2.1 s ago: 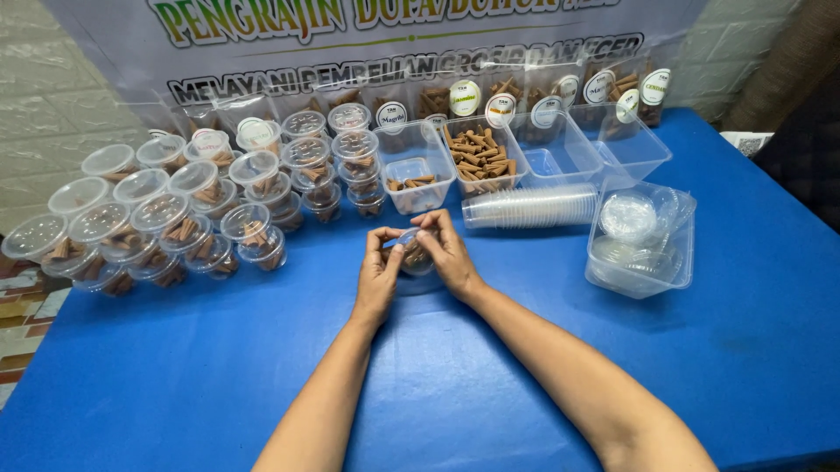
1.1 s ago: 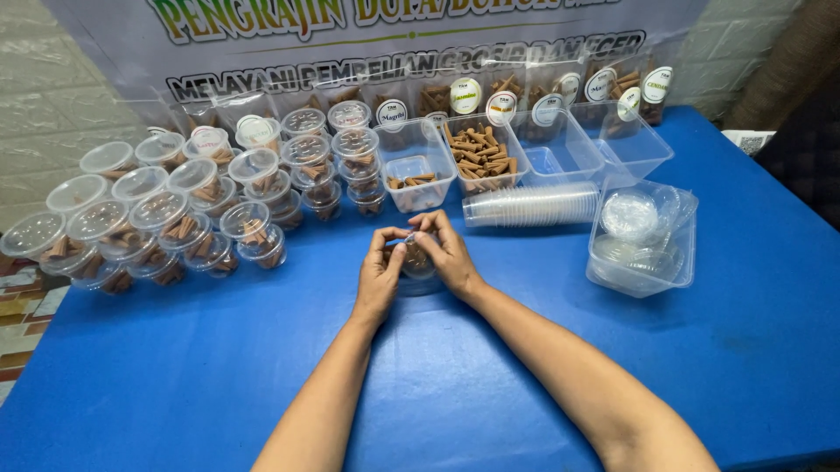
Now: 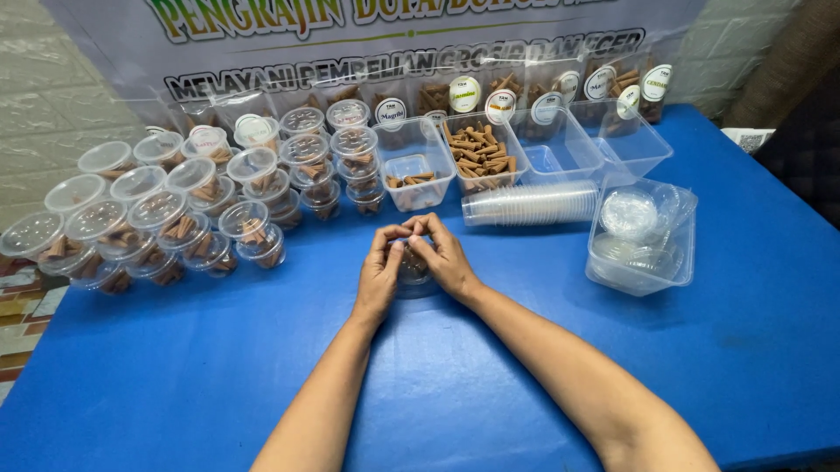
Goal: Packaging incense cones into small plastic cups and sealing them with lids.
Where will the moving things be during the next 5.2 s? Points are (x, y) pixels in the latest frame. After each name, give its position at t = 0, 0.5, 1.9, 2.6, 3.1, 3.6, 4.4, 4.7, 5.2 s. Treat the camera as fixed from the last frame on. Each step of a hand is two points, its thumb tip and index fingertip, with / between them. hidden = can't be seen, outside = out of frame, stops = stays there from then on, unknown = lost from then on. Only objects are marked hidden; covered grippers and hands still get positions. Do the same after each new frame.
right hand: (410, 236)/(415, 235) (412, 236)/(418, 234) (426, 222)/(429, 226) (409, 237)/(415, 238) (412, 235)/(416, 237) (410, 236)/(416, 237) (421, 226)/(426, 227) (416, 231)/(421, 236) (417, 231)/(420, 235)

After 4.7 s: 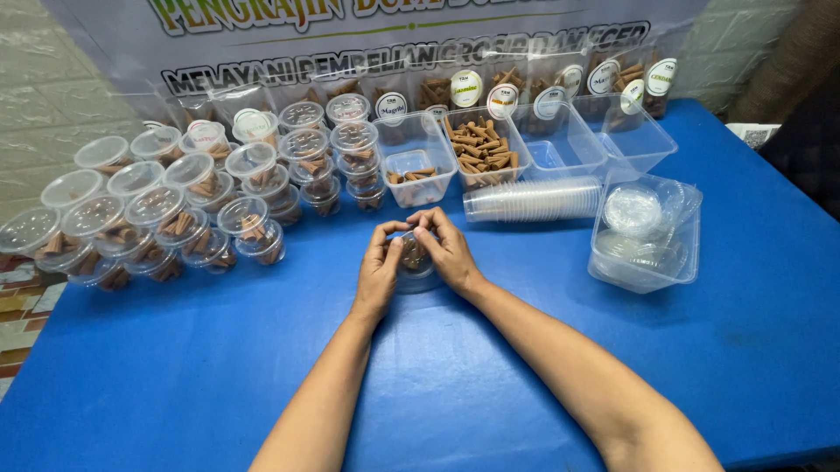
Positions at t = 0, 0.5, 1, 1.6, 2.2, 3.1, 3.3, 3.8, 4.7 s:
lidded plastic cup of incense cones: (415, 256) (416, 257) (418, 253) (419, 250) (418, 252) (400, 247) stops
left hand: (397, 237)/(406, 226) (401, 239)/(406, 228) (404, 240)/(404, 223) (405, 242)/(404, 228) (404, 241)/(406, 230) (372, 232)/(379, 223) stops
right hand: (417, 227)/(421, 232) (417, 228)/(421, 232) (416, 226)/(419, 230) (422, 224)/(425, 226) (423, 222)/(425, 225) (402, 241)/(404, 221) (394, 250)/(398, 220) stops

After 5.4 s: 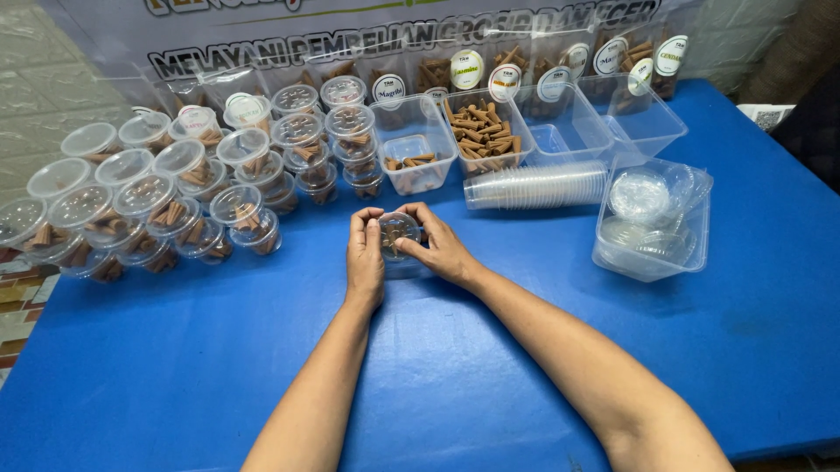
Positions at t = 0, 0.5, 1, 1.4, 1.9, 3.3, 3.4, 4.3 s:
right hand: (394, 242)/(395, 213) (393, 242)/(395, 214) (392, 242)/(395, 215) (392, 241)/(395, 215) (392, 242)/(395, 215) (393, 237)/(394, 210) (398, 233)/(399, 203) (415, 213)/(418, 207)

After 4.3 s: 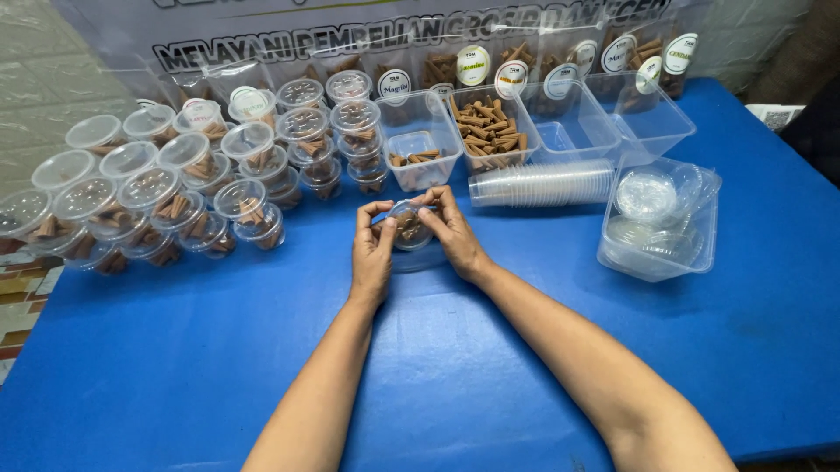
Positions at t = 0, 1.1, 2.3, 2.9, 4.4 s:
lidded plastic cup of incense cones: (408, 227) (412, 235) (417, 240) (420, 237) (333, 191)
left hand: (391, 219)/(388, 208) (395, 220)/(394, 215) (402, 223)/(402, 219) (407, 225)/(403, 202) (323, 224)/(311, 198)
right hand: (420, 209)/(423, 203) (416, 214)/(421, 210) (416, 215)/(420, 213) (420, 210)/(424, 211) (352, 202)/(354, 181)

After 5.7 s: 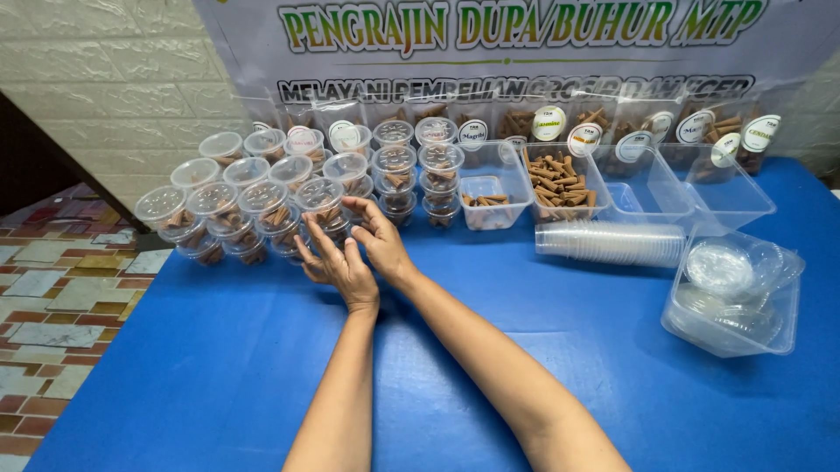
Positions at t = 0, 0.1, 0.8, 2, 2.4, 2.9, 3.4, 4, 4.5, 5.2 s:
small clear open plastic cup: hidden hidden hidden (530, 242) (478, 252) (474, 247) (472, 245) (477, 246) (478, 245) (483, 241)
left hand: (350, 242)/(310, 219) (351, 242)/(310, 219) (476, 277)/(477, 246) (526, 262)/(533, 226) (493, 263)/(466, 241) (494, 259)/(458, 236) (490, 256)/(456, 234) (492, 255)/(456, 227) (494, 257)/(459, 225) (499, 256)/(466, 221)
right hand: (352, 228)/(342, 196) (354, 229)/(343, 197) (504, 250)/(482, 241) (572, 232)/(562, 213) (557, 228)/(545, 216) (548, 233)/(538, 234) (546, 234)/(537, 239) (511, 199)/(500, 191) (468, 211)/(471, 193) (479, 207)/(476, 203)

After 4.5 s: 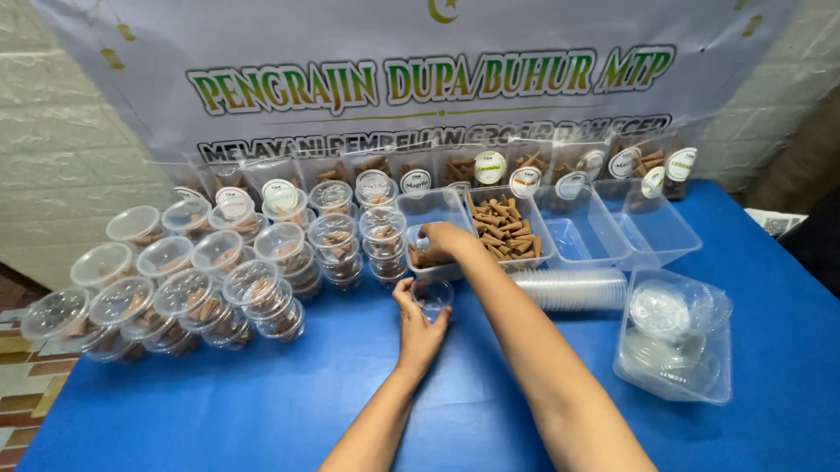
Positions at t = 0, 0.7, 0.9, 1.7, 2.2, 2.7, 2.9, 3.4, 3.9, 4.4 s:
handful of brown incense cones: hidden (431, 254) (432, 233) (434, 303) (434, 300) (433, 302) stops
left hand: (448, 310)/(409, 280) (453, 310)/(416, 277) (453, 310)/(416, 278) (458, 327)/(429, 291) (460, 326)/(431, 290) (461, 325)/(428, 290) (457, 327)/(431, 291) (457, 325)/(422, 290) stops
right hand: (418, 259)/(420, 238) (429, 251)/(426, 247) (431, 240)/(429, 235) (439, 315)/(433, 301) (440, 310)/(433, 290) (436, 311)/(434, 291) (436, 319)/(429, 300) (456, 272)/(444, 268) (445, 287)/(447, 280) (438, 304)/(436, 302)

